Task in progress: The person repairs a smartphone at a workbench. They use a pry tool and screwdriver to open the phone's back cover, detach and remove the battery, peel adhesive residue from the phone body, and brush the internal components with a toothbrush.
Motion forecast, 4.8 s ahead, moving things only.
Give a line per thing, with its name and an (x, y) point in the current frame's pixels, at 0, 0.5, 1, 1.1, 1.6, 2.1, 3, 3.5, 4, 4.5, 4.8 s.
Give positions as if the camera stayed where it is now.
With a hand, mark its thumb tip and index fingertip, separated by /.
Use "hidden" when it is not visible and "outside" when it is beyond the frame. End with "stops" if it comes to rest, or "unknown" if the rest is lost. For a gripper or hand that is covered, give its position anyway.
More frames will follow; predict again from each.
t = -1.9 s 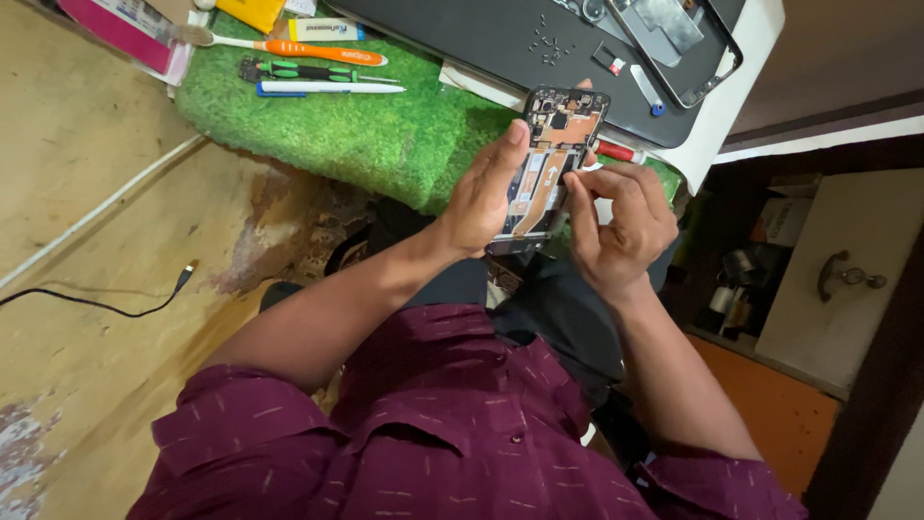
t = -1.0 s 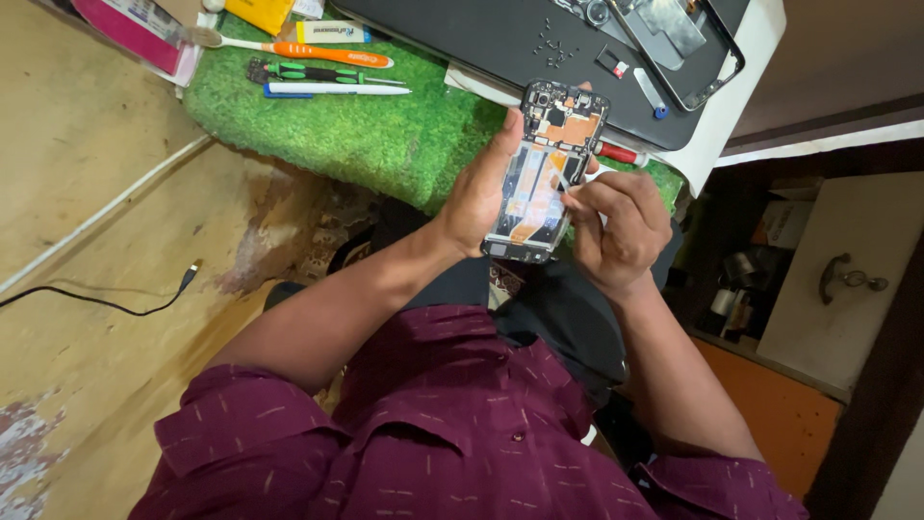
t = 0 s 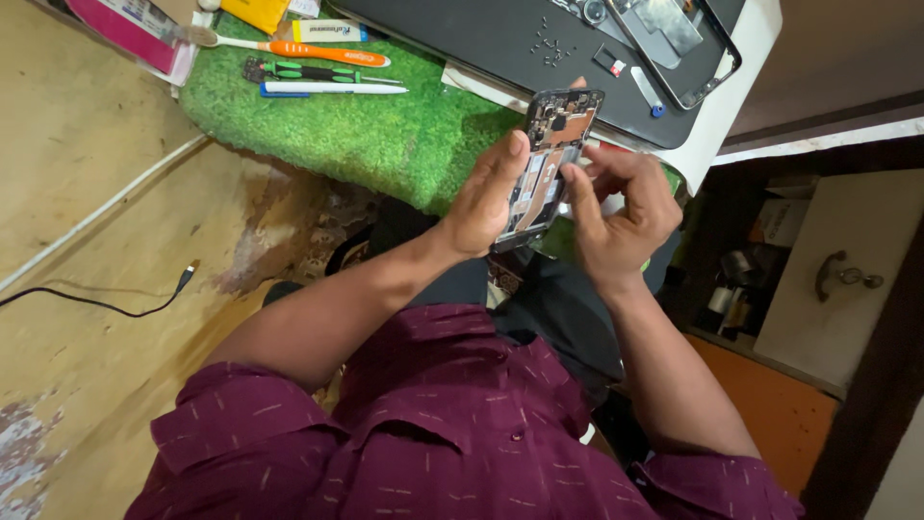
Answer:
translucent adhesive film: (549, 188) (544, 194) (545, 188) (547, 190) (546, 193) (542, 187) (547, 192) (540, 188) (536, 192) (532, 196) (529, 196)
left hand: (516, 136)/(572, 101) (506, 124)/(575, 112) (513, 133)/(570, 102) (517, 139)/(569, 106) (512, 130)/(568, 94) (507, 118)/(568, 88) (524, 125)/(585, 103) (518, 115)/(584, 99) (534, 136)/(594, 96) (524, 119)/(592, 100) (510, 103)/(578, 113)
right hand: (569, 166)/(594, 155) (572, 181)/(584, 184) (566, 164)/(591, 150) (567, 164)/(587, 159) (565, 177)/(578, 177) (564, 175)/(581, 168) (561, 181)/(564, 178) (561, 186)/(565, 185) (545, 183)/(557, 167) (538, 191)/(544, 185) (537, 198)/(540, 195)

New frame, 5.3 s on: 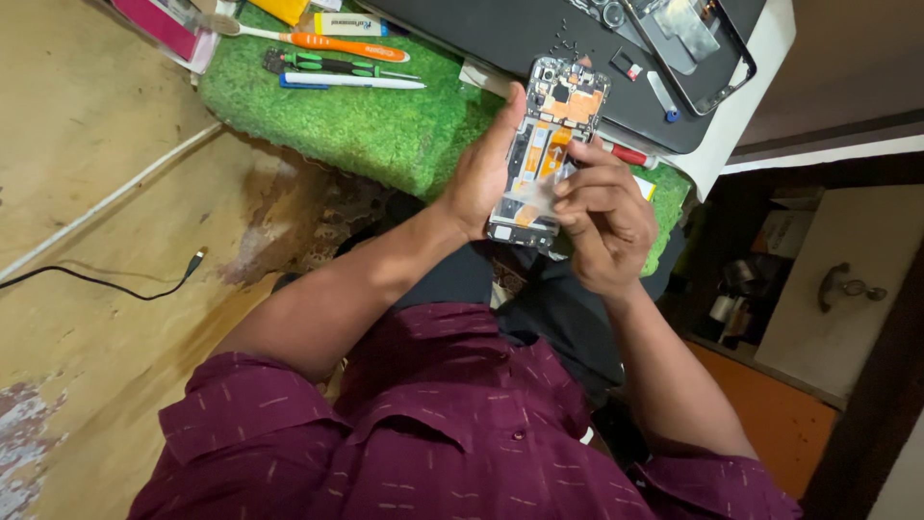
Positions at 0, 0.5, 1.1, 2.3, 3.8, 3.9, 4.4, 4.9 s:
translucent adhesive film: (537, 196) (538, 197) (522, 202) (542, 216) (539, 216) (528, 218) (536, 231) (537, 238)
left hand: (505, 86)/(587, 106) (509, 72)/(599, 97) (510, 87)/(588, 120) (511, 71)/(596, 103) (512, 89)/(581, 84) (510, 86)/(579, 84) (508, 90)/(578, 92) (514, 97)/(583, 106)
right hand: (557, 206)/(566, 209) (576, 207)/(584, 207) (537, 221)/(528, 185) (560, 220)/(560, 220) (571, 204)/(565, 198) (558, 209)/(558, 210) (544, 236)/(565, 239) (542, 245)/(567, 250)

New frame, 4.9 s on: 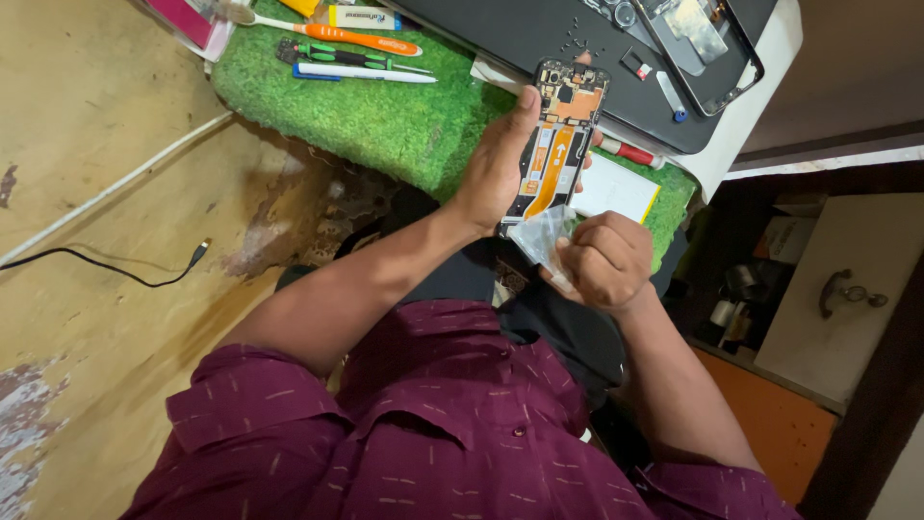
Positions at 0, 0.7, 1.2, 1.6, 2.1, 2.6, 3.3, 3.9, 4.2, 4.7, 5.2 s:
opened smartphone body: (554, 150) (548, 138) (551, 139) (550, 141) (552, 147) (553, 149) (553, 146) (557, 143) (551, 136) (545, 133) (542, 133)
translucent adhesive film: (541, 237) (539, 225) (550, 229) (545, 236) (544, 244) (557, 242) (581, 206) (570, 210) (584, 209) (633, 192) (684, 145)
left hand: (523, 95)/(590, 106) (513, 76)/(588, 97) (515, 81)/(588, 101) (517, 85)/(585, 96) (520, 94)/(582, 82) (523, 102)/(576, 80) (526, 97)/(581, 104) (533, 90)/(586, 91) (522, 75)/(587, 89) (511, 74)/(586, 90) (499, 74)/(579, 75)
right hand: (546, 244)/(571, 250) (540, 226)/(561, 193) (564, 218)/(558, 201) (562, 228)/(556, 211) (554, 241)/(552, 219) (555, 234)/(558, 218) (573, 211)/(573, 204) (555, 226)/(553, 193) (570, 204)/(565, 194) (622, 186)/(634, 163) (669, 157)/(690, 162)

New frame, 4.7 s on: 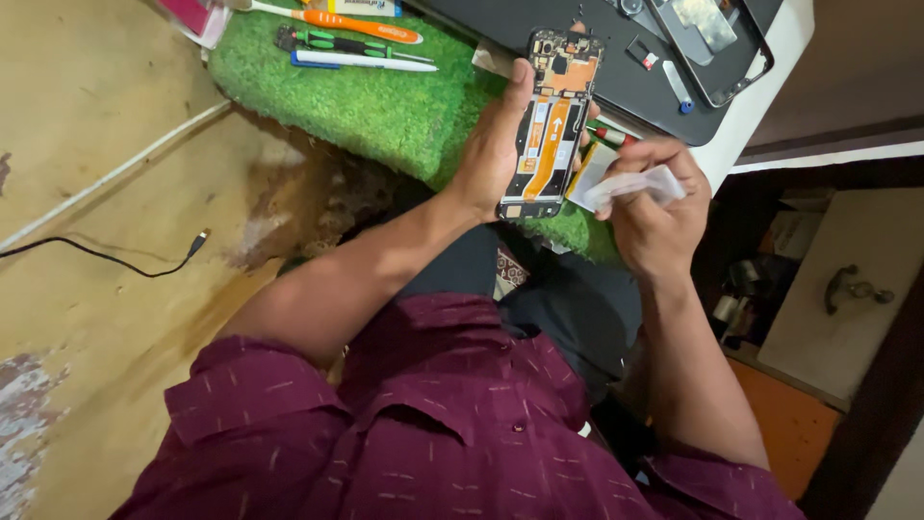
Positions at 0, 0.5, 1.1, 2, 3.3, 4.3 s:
opened smartphone body: (549, 124) (546, 124) (511, 105) (515, 97) (565, 154) (568, 157)
translucent adhesive film: (638, 185) (691, 137) (624, 126) hidden (473, 3) hidden
left hand: (515, 63)/(592, 80) (503, 62)/(585, 65) (446, 38)/(546, 51) (451, 23)/(562, 31) (527, 110)/(600, 91) (542, 107)/(611, 100)
right hand: (627, 179)/(640, 155) (676, 149)/(697, 154) (649, 153)/(652, 142) unknown

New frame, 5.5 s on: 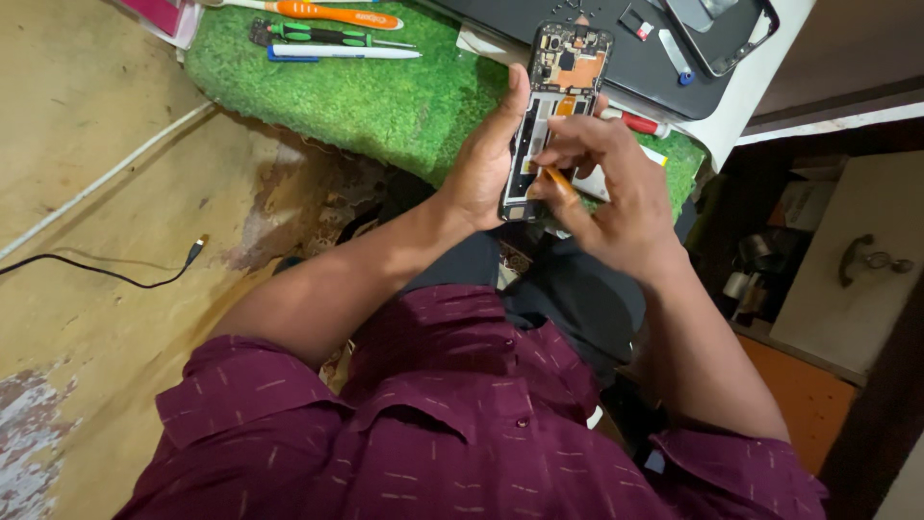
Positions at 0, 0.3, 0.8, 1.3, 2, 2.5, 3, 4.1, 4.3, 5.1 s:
opened smartphone body: (554, 121) (554, 120) (550, 117) (541, 108) (542, 99) (529, 138) (526, 139) (514, 148) stops
metal pry tool with blue end: (674, 56) (674, 56) (674, 56) (674, 56) (674, 56) (674, 56) (674, 56) (634, 163) (616, 173) (609, 180)
left hand: (508, 71)/(603, 102) (505, 74)/(588, 76) (502, 65)/(587, 68) (487, 58)/(573, 53) (482, 73)/(507, 21) (495, 179)/(506, 77) (495, 186)/(509, 73) (567, 222)/(578, 161) stops
right hand: (546, 182)/(560, 119) (541, 191)/(555, 114) (563, 196)/(552, 118) (576, 187)/(574, 121) (549, 192)/(614, 104) (565, 209)/(621, 98) (610, 207)/(649, 119) (631, 175)/(631, 167) (615, 184)/(621, 186) (602, 187)/(615, 202)

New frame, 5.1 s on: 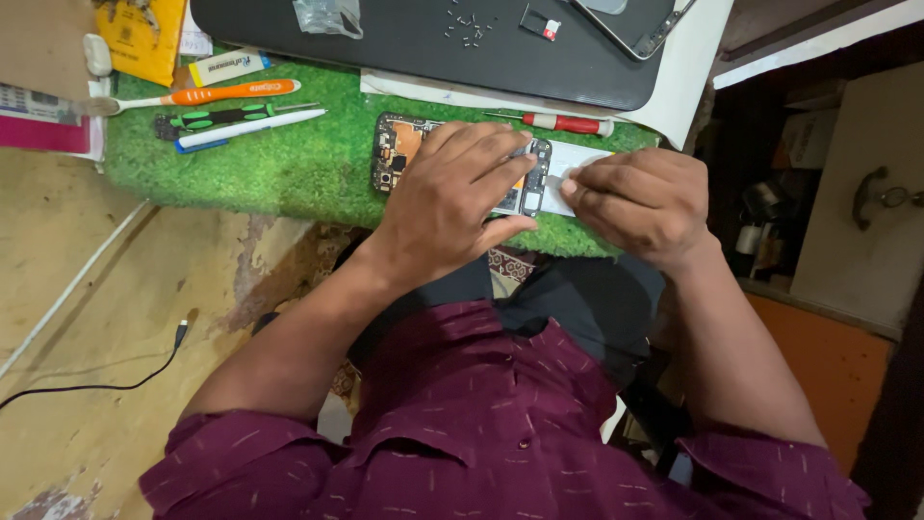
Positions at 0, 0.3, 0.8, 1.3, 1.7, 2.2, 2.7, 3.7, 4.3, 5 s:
metal pry tool with blue end: (557, 182) (556, 183) (556, 181) (561, 166) (552, 168) (563, 185) (567, 146) stops
right hand: (562, 182)/(579, 196) (558, 183)/(576, 196) (567, 189)/(580, 194) (578, 174)/(569, 165) (572, 175)/(562, 168) (568, 188)/(589, 196) (572, 150)/(574, 134) (570, 143)/(569, 136) (563, 143)/(571, 135) (573, 153)/(569, 137)

